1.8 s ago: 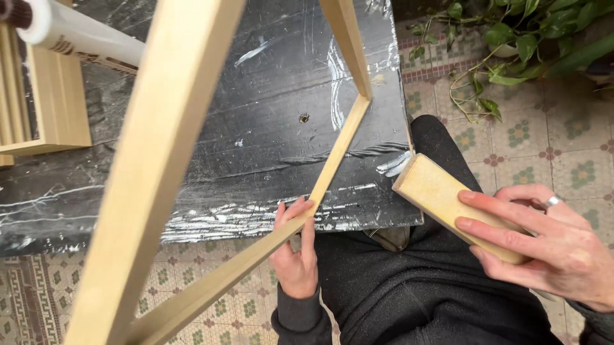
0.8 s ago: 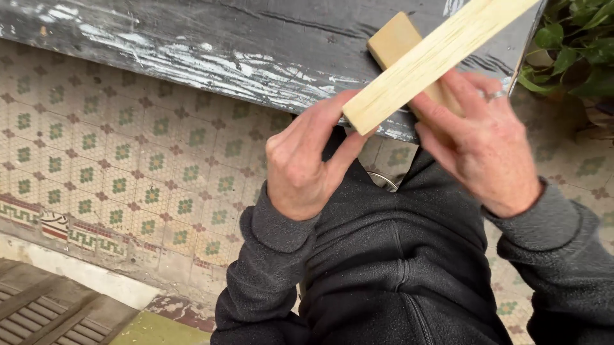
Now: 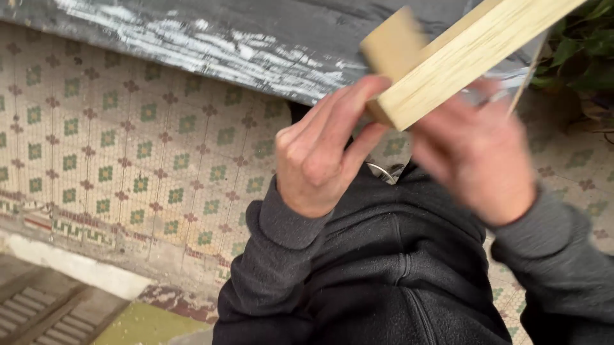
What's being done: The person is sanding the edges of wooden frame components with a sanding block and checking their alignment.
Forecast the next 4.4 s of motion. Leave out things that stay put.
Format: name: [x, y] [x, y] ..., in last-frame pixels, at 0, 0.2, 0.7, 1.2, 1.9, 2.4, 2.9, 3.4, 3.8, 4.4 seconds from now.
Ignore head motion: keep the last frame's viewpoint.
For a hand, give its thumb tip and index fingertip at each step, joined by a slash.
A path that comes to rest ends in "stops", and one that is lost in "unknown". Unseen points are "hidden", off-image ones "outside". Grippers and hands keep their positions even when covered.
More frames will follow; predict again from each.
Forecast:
rectangular light wooden frame: [475, 53] [485, 54] [481, 53] [482, 53] [461, 51] [472, 38] [458, 32] [457, 29] [452, 38] [431, 35]
long tan sanding block: [417, 81] [457, 80] [415, 125] [464, 73] [479, 57] [451, 110] [551, 17] [482, 77] [568, 52] [563, 49]
left hand: [389, 117]/[377, 73] [382, 119]/[376, 75] [382, 116]/[376, 72] [384, 128]/[375, 82] [375, 119]/[365, 86] [374, 115]/[359, 88] [363, 116]/[360, 95] [366, 115]/[357, 87] [356, 127]/[349, 102] [331, 136]/[316, 106]
right hand: [428, 125]/[418, 95] [444, 153]/[435, 110] [418, 161]/[412, 133] [454, 134]/[443, 94] [472, 100]/[463, 63] [443, 158]/[426, 104] [517, 82]/[517, 25] [472, 117]/[464, 61] [522, 114]/[522, 56] [536, 76]/[541, 18]

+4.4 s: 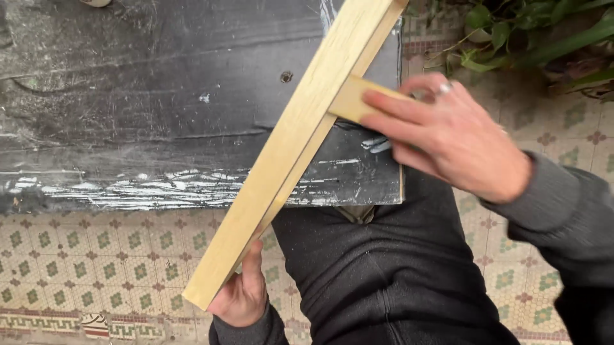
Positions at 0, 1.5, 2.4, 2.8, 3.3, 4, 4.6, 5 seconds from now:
rectangular light wooden frame: [307, 129] [297, 128] [261, 116] [261, 97] [253, 101] [260, 97] [245, 122] [243, 125]
long tan sanding block: [403, 115] [419, 70] [396, 56] [411, 96] [412, 64] [392, 107] [380, 100] [351, 163]
left hand: [253, 241]/[231, 227] [255, 242]/[235, 231] [229, 226]/[216, 212] [207, 212]/[196, 197] [210, 214]/[201, 199] [210, 205]/[201, 191] [207, 208]/[197, 191] [209, 202]/[198, 184]
right hand: [397, 137]/[371, 103] [405, 82]/[380, 49] [403, 77]/[378, 44] [402, 133]/[377, 97] [416, 90]/[392, 52] [398, 123]/[368, 97] [395, 119]/[365, 88] [364, 181]/[330, 159]

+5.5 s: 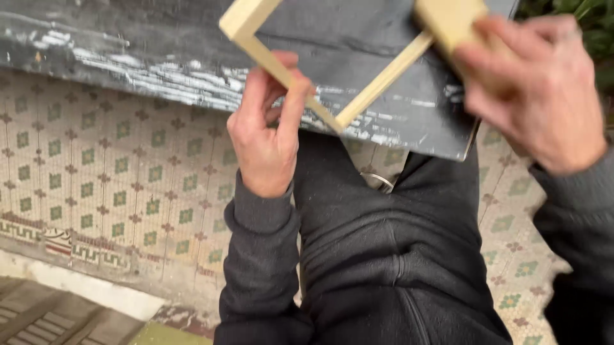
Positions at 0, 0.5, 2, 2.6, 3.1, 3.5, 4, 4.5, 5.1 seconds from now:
rectangular light wooden frame: [350, 34] [347, 30] [334, 53] [345, 18] [349, 27] [354, 23] [348, 22] [361, 84] [450, 13]
long tan sanding block: [485, 62] [397, 123] [409, 108] [405, 145] [382, 120] [407, 134] hidden hidden [528, 202]
left hand: [295, 91]/[285, 70] [303, 83]/[290, 56] [319, 88]/[289, 60] [315, 90]/[287, 61] [314, 92]/[291, 68] [313, 93]/[288, 69] [287, 101]/[283, 84] [309, 202]/[313, 201] [433, 158]/[457, 142]
right hand: [456, 112]/[442, 71] [398, 146]/[378, 114] [405, 136]/[397, 105] [400, 167]/[383, 133] [376, 158]/[364, 121] [396, 153]/[383, 112] unknown

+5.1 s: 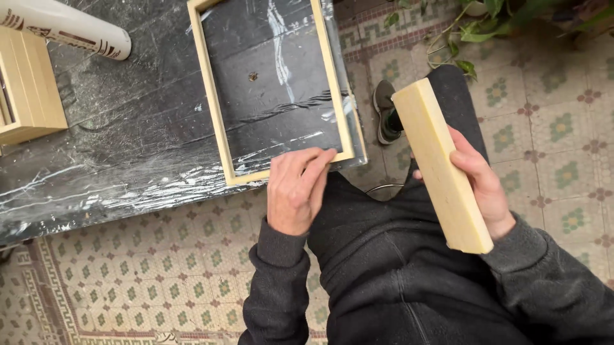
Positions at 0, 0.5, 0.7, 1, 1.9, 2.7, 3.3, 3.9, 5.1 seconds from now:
rectangular light wooden frame: [272, 81] [295, 90] [289, 100] [287, 98] [289, 109] [291, 117] [292, 114] [293, 105] [296, 94]
long tan sanding block: [441, 168] [390, 162] [385, 166] [396, 158] [373, 166] [357, 129] [370, 178] [363, 121] [372, 134]
left hand: [328, 169]/[332, 153] [347, 175]/[348, 158] [348, 177]/[348, 159] [356, 173]/[354, 137] [365, 180]/[347, 119] [368, 180]/[348, 118] [367, 177]/[347, 117] [367, 176]/[351, 119] [362, 182]/[347, 126]
right hand: [452, 153]/[426, 121] [393, 160]/[395, 119] [389, 162]/[390, 122] [399, 155]/[399, 115] [378, 143]/[372, 105] [384, 125]/[361, 98] [386, 148]/[371, 116] [374, 120]/[365, 110] [373, 155]/[384, 110]

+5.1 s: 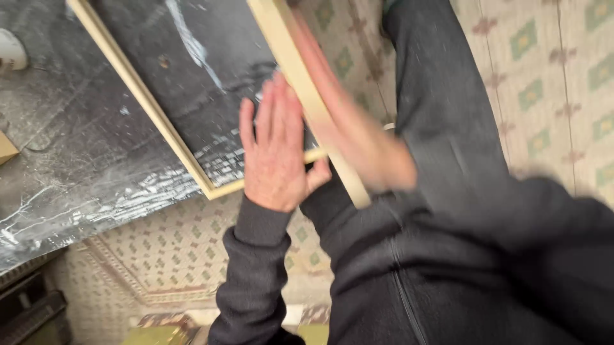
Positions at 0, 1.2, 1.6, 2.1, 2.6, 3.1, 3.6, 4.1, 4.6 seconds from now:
rectangular light wooden frame: [197, 62] [202, 76] [216, 72] [224, 92] [218, 112] [214, 92] [232, 121] [240, 116] [217, 84]
long tan sanding block: [307, 101] [303, 151] [294, 103] [264, 27] outside outside [273, 63] [252, 17] outside
left hand: [326, 147]/[283, 84] [324, 166]/[273, 96] [317, 178]/[288, 110] [327, 180]/[304, 125] [333, 188]/[304, 142] [341, 188]/[303, 136] [339, 196]/[309, 143] [330, 186]/[314, 149] [336, 177]/[306, 119]
right hand: [315, 130]/[315, 57] [284, 123]/[295, 50] [273, 83]/[292, 12] [253, 22]/outside outside outside outside outside outside

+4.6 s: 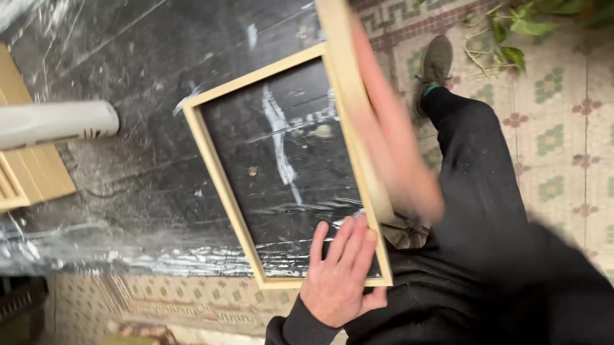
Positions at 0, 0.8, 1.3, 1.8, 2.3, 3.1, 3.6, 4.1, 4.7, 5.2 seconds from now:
rectangular light wooden frame: [288, 171] [310, 158] [302, 171] [307, 176] [305, 176] [312, 169] [309, 174] [297, 151] [311, 159] [297, 157]
long tan sanding block: [355, 105] [403, 137] [400, 92] [392, 275] [389, 284] [436, 246] [398, 284] [399, 232] [504, 138] [524, 182]
left hand: [384, 292]/[368, 232] [393, 281]/[380, 219] [388, 275]/[374, 222] [397, 276]/[373, 220] [393, 276]/[375, 227] [390, 274]/[381, 213] [389, 269]/[374, 217] [395, 275]/[380, 227] [385, 264]/[385, 253] [391, 279]/[403, 264]
right hand: [334, 79]/[341, 28] [394, 139]/[405, 107] [392, 82]/[405, 67] [381, 245]/[397, 203] [390, 279]/[389, 252] [446, 264]/[463, 211] [398, 261]/[412, 217] [412, 235]/[402, 205] [501, 134]/[517, 87] [524, 184]/[538, 143]

